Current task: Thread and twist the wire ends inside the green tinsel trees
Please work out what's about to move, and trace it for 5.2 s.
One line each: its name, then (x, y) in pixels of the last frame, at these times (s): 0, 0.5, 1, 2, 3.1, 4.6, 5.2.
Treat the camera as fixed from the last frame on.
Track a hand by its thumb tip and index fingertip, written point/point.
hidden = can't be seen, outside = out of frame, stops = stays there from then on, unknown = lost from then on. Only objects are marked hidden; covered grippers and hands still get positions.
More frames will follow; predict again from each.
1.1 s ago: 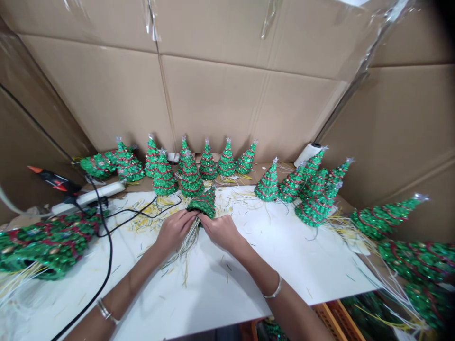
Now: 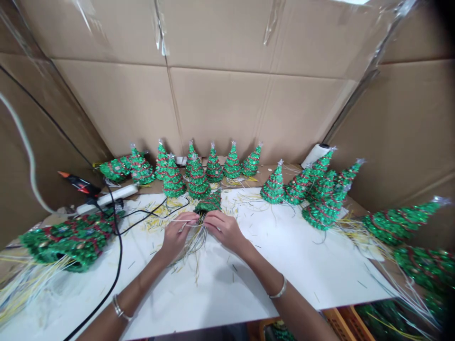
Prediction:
right hand: (206, 226)/(202, 224) (201, 222)/(200, 224) (200, 223)/(201, 226) (198, 227)/(196, 228) (198, 229)/(196, 232) (201, 237)/(197, 237) (195, 240)/(192, 242)

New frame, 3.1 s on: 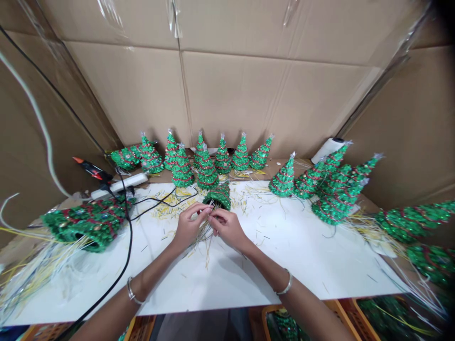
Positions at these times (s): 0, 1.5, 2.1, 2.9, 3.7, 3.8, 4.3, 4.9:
left hand: (210, 210)/(212, 209) (205, 205)/(208, 203) (201, 202)/(204, 201) (193, 198)/(196, 196) (200, 204)/(203, 204) (200, 205)/(203, 204) (203, 205)/(205, 203) (204, 206)/(204, 203)
right hand: (209, 218)/(207, 220) (211, 226)/(207, 226) (205, 228)/(203, 230) (202, 205)/(202, 203) (203, 209)/(203, 204) stops

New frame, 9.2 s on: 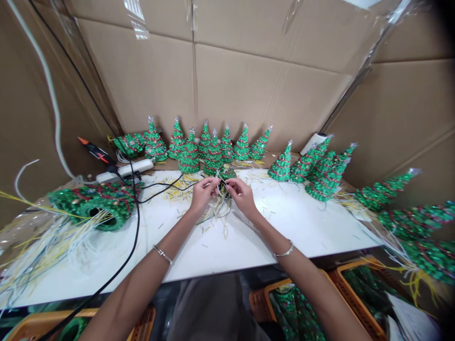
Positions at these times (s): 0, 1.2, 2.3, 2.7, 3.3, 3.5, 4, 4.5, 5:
right hand: (227, 187)/(224, 183) (224, 189)/(219, 187) (217, 199)/(216, 198) (216, 197)/(215, 199) (222, 186)/(221, 184) (222, 187)/(220, 185) (222, 187)/(220, 186) (216, 198)/(212, 198) (219, 205)/(217, 205)

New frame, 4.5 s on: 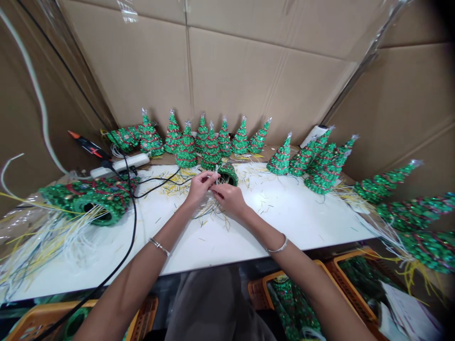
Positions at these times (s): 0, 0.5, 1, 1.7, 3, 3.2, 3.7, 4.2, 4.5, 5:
right hand: (213, 192)/(209, 192) (216, 199)/(214, 199) (219, 199)/(217, 199) (216, 190)/(213, 190) (224, 179)/(223, 179) (227, 177)/(226, 177) (219, 184)/(217, 181) (224, 179)/(222, 175) (229, 176)/(228, 173) (224, 182)/(220, 181)

